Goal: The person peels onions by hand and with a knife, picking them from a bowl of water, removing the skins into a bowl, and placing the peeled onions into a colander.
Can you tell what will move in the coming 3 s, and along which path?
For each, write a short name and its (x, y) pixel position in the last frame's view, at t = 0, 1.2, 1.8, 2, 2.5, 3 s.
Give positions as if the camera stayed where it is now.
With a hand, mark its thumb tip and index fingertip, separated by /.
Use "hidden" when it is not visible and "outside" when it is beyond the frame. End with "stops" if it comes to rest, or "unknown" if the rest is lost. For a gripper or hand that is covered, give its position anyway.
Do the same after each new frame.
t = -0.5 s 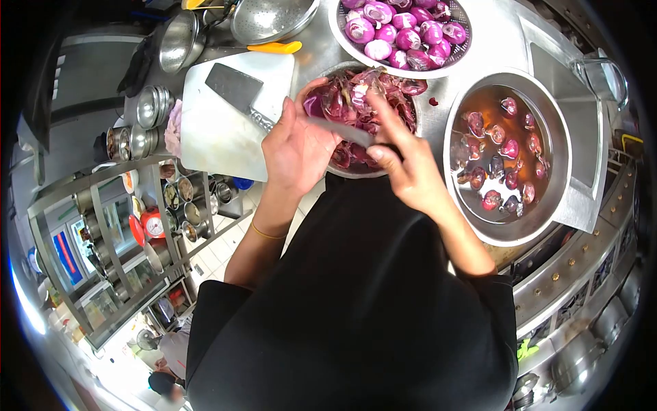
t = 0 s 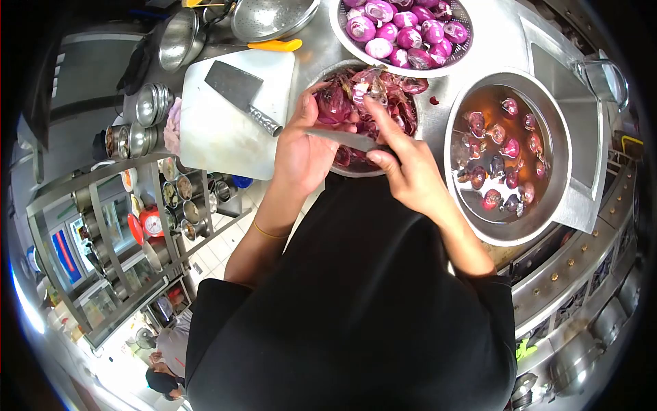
small paring knife: (359, 142) (362, 121) (366, 112) (373, 114) (375, 119) (365, 118)
red onion: (332, 105) (338, 117) (345, 113) (346, 114) (337, 113) (299, 106)
left hand: (307, 90)/(330, 79) (339, 120)/(324, 84) (341, 109)/(338, 82) (335, 111)/(334, 81) (343, 122)/(333, 88) (304, 110)/(301, 84)
right hand: (375, 148)/(370, 98) (371, 140)/(366, 108) (375, 122)/(371, 96) (389, 122)/(363, 104) (391, 129)/(366, 112) (376, 124)/(386, 84)

